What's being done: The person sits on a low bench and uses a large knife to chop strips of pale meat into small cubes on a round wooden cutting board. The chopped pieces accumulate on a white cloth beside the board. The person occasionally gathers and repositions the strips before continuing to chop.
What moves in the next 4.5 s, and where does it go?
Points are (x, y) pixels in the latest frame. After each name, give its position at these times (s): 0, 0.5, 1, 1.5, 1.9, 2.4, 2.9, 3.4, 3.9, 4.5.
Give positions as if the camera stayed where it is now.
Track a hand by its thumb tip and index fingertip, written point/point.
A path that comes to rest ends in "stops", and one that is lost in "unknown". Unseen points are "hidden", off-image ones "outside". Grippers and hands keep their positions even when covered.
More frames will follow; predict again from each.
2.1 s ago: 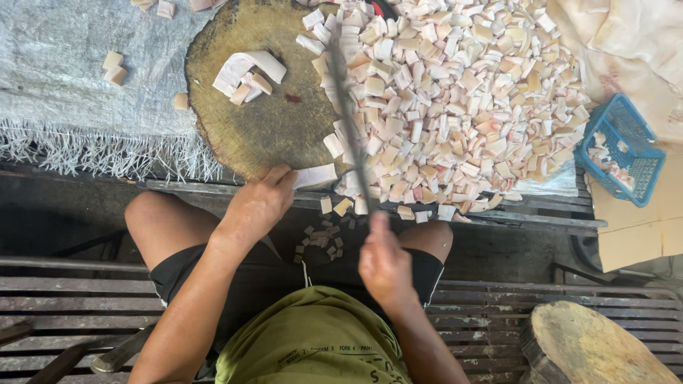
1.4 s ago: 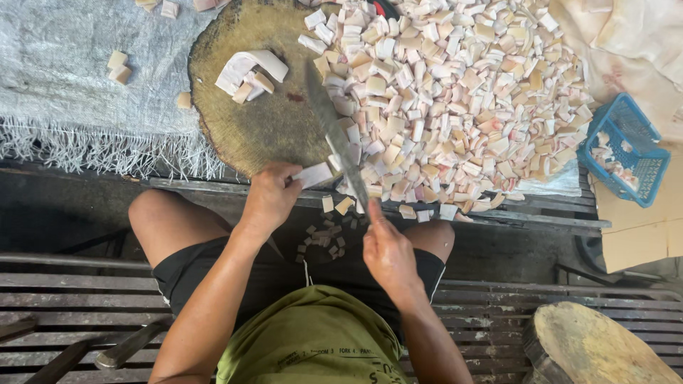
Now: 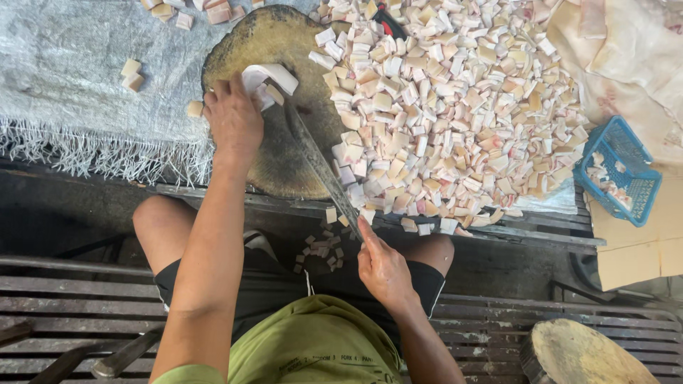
large knife with wooden handle: (326, 176) (348, 158) (345, 153) (351, 148) (351, 176) (341, 179) (325, 171) (434, 130) (402, 138) (406, 138)
long pale meat strip: (261, 74) (264, 73) (279, 61) (316, 166) (318, 169) (310, 174) (306, 175) (313, 170) (310, 173) (310, 174)
left hand: (255, 98)/(237, 75) (256, 84)/(241, 69) (278, 71)/(279, 73) (306, 186)/(300, 165) (305, 186)/(305, 166) (297, 192)/(291, 163) (295, 188)/(293, 170) (298, 186)/(296, 170) (291, 181)/(293, 145) (283, 190)/(291, 181)
right hand: (365, 249)/(363, 215) (375, 227)/(378, 196) (373, 224)/(375, 193) (376, 229)/(381, 197) (366, 238)/(368, 206) (362, 244)/(363, 211) (357, 245)/(359, 213) (421, 234)/(448, 210) (404, 240)/(421, 224) (407, 238)/(421, 214)

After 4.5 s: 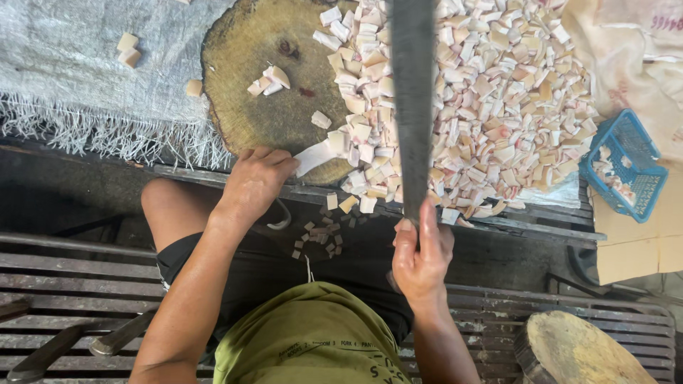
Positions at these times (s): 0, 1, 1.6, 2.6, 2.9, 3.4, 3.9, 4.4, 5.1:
large knife with wooden handle: (413, 123) (384, 128) (326, 162) (279, 69) stops
honing steel with red and black handle: (398, 3) (398, 3) (398, 3) (398, 3) outside outside (211, 82) (170, 96) (177, 90)
pile of chopped meat cubes: (465, 109) (465, 109) (465, 109) (465, 109) (465, 109) (465, 109) (465, 109) (465, 109) (453, 117)
left hand: (283, 175)/(292, 166) (288, 173)/(292, 165) (277, 170)/(277, 157) (326, 174)/(329, 148) (341, 173)/(348, 151) (400, 32)/(416, 46) (232, 159)/(220, 136) (208, 154)/(163, 141) (404, 194)/(398, 158)
right hand: (409, 227)/(424, 203) (392, 231)/(408, 209) (376, 247)/(376, 216) (398, 61)/(398, 44) (395, 10)/(408, 6) (416, 35)/(414, 39) (247, 180)/(248, 149) (317, 211)/(319, 193) (384, 143)/(406, 123)

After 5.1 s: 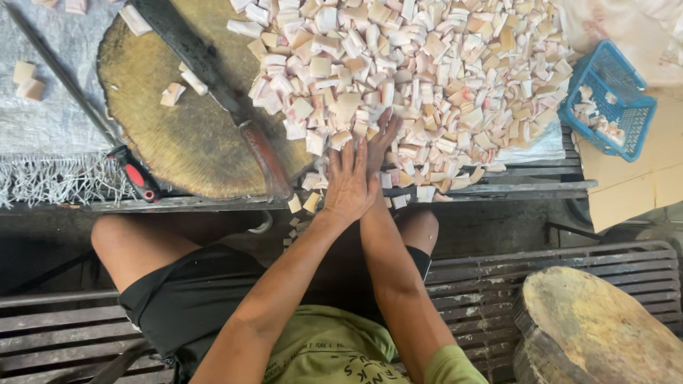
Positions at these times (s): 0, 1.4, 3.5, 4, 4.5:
pile of chopped meat cubes: (411, 85) (394, 73) (378, 59) stops
left hand: (374, 179)/(358, 141) (366, 65)/(355, 38) unknown
right hand: (343, 127)/(360, 102) (355, 64)/(360, 71) unknown

